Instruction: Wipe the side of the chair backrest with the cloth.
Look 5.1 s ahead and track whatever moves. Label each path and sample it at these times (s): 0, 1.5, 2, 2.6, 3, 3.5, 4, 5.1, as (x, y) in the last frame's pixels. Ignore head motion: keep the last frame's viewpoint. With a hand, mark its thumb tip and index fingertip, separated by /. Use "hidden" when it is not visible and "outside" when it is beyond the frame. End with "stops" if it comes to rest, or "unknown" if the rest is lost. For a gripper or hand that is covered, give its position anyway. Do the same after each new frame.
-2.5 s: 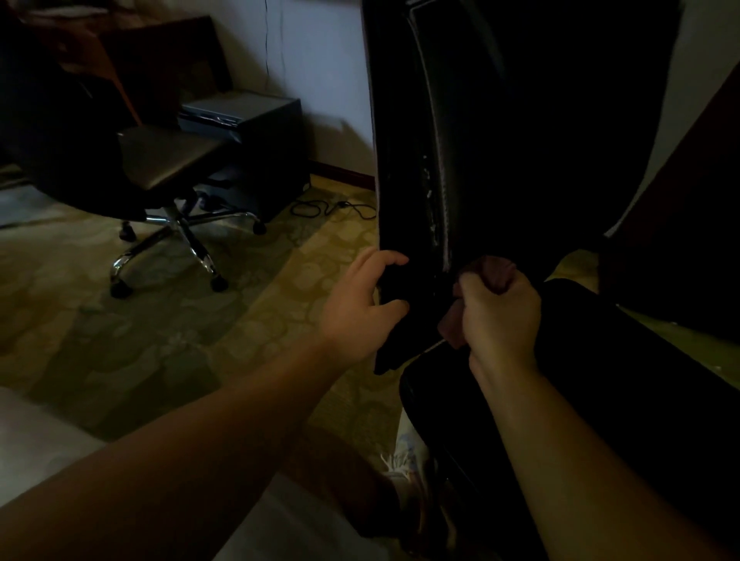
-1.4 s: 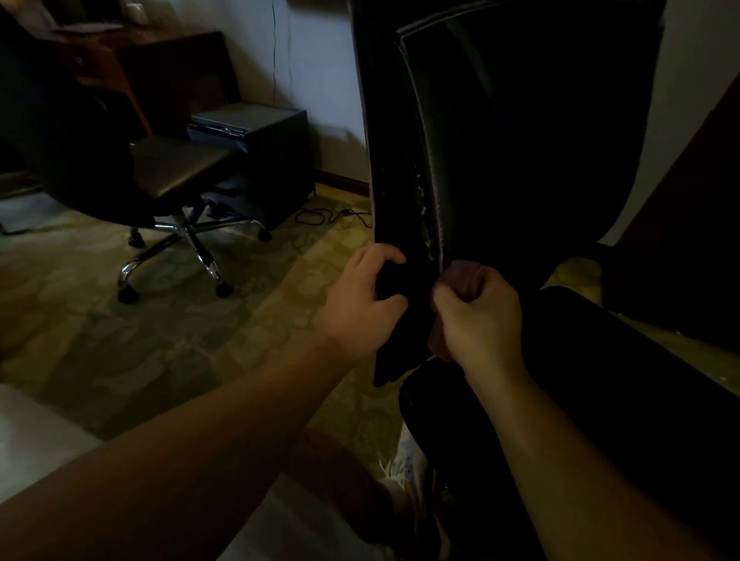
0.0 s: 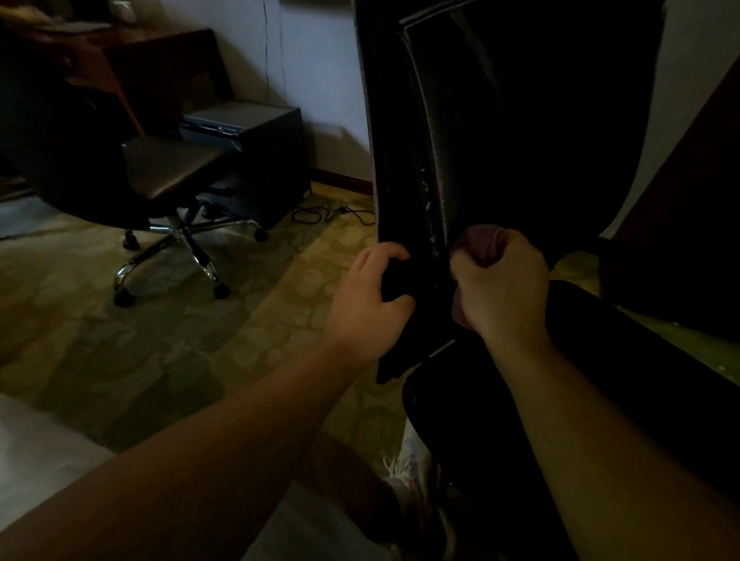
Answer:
dark red cloth: (478, 249) (478, 231) (474, 224) (469, 221) (482, 204) (476, 200) (473, 196) (476, 180)
black leather swivel chair: (520, 220) (528, 202) (525, 201) (525, 202) (531, 191) (529, 190) (537, 189) (534, 180)
left hand: (407, 297)/(408, 259) (406, 261)/(407, 217) (405, 264)/(408, 219) (401, 260)/(408, 212) (406, 215)/(409, 166) (400, 221)/(407, 167) stops
right hand: (454, 248)/(464, 247) (451, 234)/(462, 234) (449, 229)/(459, 227) (447, 223)/(456, 223) (453, 207)/(464, 202) (447, 205)/(459, 198) (453, 195)/(463, 196) (452, 186)/(458, 188)

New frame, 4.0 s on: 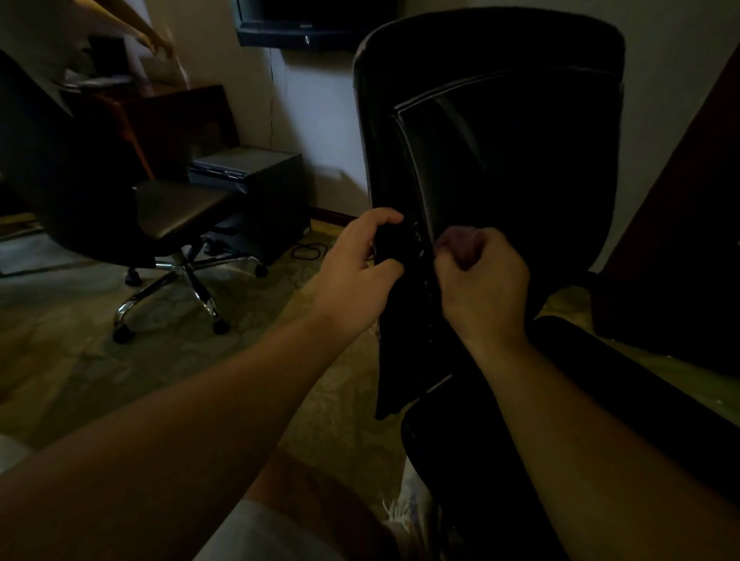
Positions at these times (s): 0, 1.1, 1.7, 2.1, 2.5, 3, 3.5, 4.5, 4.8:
dark red cloth: (460, 245) (462, 232) (446, 237) (469, 266) (464, 235) (445, 243) (445, 236) (457, 208) (452, 208)
black leather swivel chair: (515, 241) (512, 233) (509, 236) (505, 238) (505, 235) (506, 222) (510, 222) (505, 245) (503, 245)
left hand: (397, 270)/(403, 221) (399, 268)/(403, 218) (398, 271)/(400, 219) (398, 270)/(402, 218) (389, 230)/(398, 178) (395, 229)/(400, 184) stops
right hand: (442, 245)/(452, 245) (441, 237)/(446, 239) (429, 239)/(439, 238) (475, 225)/(462, 228) (447, 233)/(459, 224) (427, 242)/(435, 240) (426, 235)/(434, 234) (433, 209)/(441, 208) (433, 204)/(441, 203)

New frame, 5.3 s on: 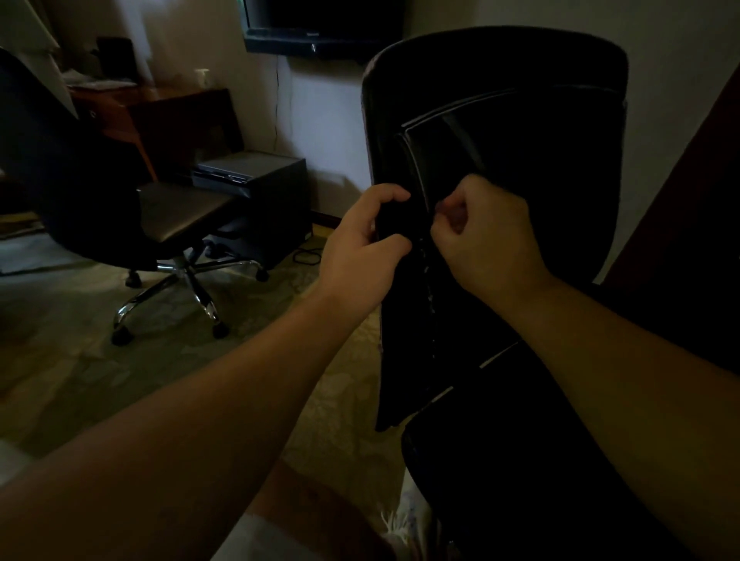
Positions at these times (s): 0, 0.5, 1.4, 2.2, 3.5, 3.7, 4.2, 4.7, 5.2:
dark red cloth: (453, 215) (455, 209) (456, 190) (433, 187) (438, 131) (437, 128) (438, 161) (521, 215) (517, 195)
black leather swivel chair: (506, 278) (501, 287) (498, 291) (502, 299) (501, 290) (498, 291) (498, 289) (502, 288) (506, 291)
left hand: (403, 248)/(412, 201) (402, 250)/(411, 201) (392, 206)/(403, 168) (394, 209)/(405, 164) (396, 211)/(407, 168) (396, 211)/(406, 170) (395, 213)/(406, 169) (402, 247)/(412, 199) (403, 242)/(416, 198)
right hand: (434, 213)/(441, 211) (437, 206)/(443, 204) (432, 192)/(441, 190) (419, 183)/(425, 180) (419, 128)/(423, 123) (416, 127)/(418, 123) (423, 157)/(426, 155) (502, 216)/(509, 204) (507, 178)/(510, 179)

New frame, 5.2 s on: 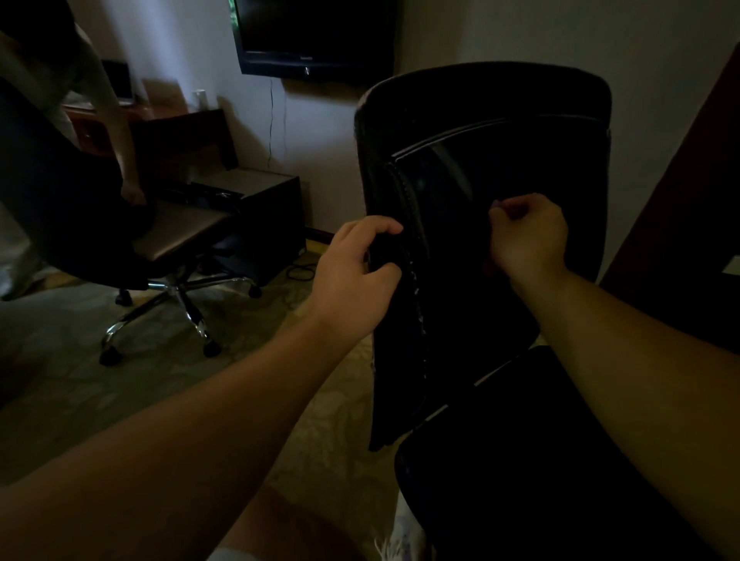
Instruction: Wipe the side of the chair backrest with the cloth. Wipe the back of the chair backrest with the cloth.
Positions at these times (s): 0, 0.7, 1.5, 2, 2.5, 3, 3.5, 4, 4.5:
dark red cloth: (504, 220) (485, 175) (453, 155) (455, 222) (489, 368) (565, 468) outside outside outside
black leather swivel chair: (495, 318) (488, 311) (487, 316) (489, 352) (507, 462) (529, 494) (588, 479) (575, 483) (573, 476)
left hand: (393, 268)/(405, 227) (401, 266)/(408, 230) (402, 272)/(407, 232) (392, 289)/(406, 245) (419, 352)/(433, 314) (446, 467)/(448, 402) outside/(474, 495) outside/(465, 546) outside
right hand: (494, 204)/(497, 204) (466, 170)/(467, 168) (435, 153)/(433, 152) (434, 210)/(433, 208) (473, 328)/(469, 324) (557, 430)/(550, 425) outside outside outside

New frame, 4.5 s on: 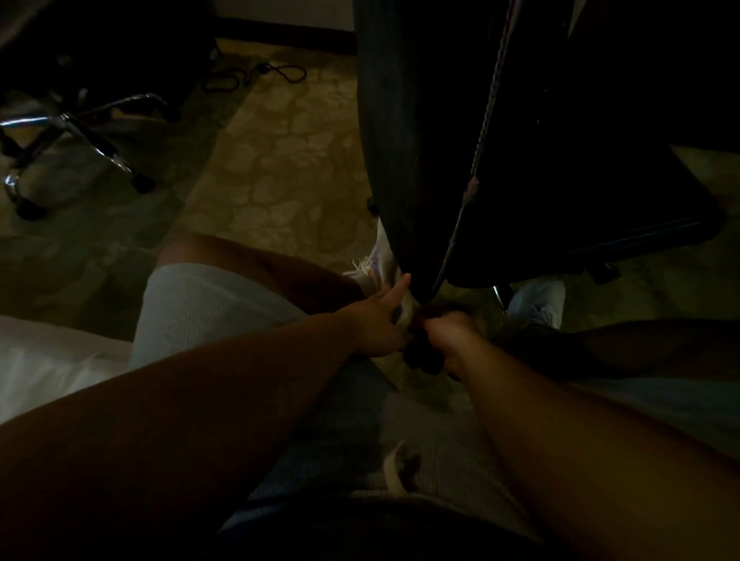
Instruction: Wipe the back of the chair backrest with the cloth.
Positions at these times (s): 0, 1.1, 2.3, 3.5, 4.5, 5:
dark red cloth: (424, 347) (431, 340) (428, 340) (432, 334) (451, 326) (447, 327)
left hand: (404, 341)/(406, 269) (406, 341)/(411, 271) (401, 337)/(414, 272) (400, 333)/(413, 268) (402, 328)/(414, 263) (408, 322)/(412, 257)
right hand: (418, 321)/(417, 333) (419, 308)/(413, 317) (421, 305)/(413, 316) (427, 297)/(419, 309) (444, 287)/(436, 300) (436, 291)/(425, 306)

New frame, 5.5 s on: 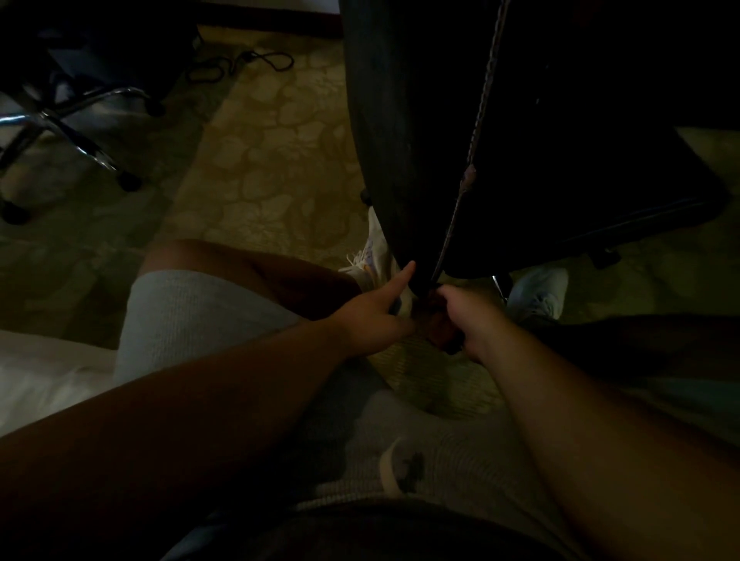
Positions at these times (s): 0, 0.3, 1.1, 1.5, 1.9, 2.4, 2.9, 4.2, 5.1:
left hand: (414, 322)/(409, 258) (426, 314)/(411, 257) (418, 321)/(410, 259) (424, 313)/(411, 258) (421, 316)/(411, 259) (421, 316)/(411, 262) (424, 317)/(413, 261) (428, 296)/(412, 262) (415, 299)/(410, 266)
right hand: (430, 286)/(422, 297) (426, 288)/(419, 299) (425, 288)/(415, 298) (433, 285)/(423, 299) (427, 285)/(418, 298) (424, 283)/(416, 294) (437, 281)/(431, 293) (441, 279)/(428, 283) (445, 273)/(429, 278)

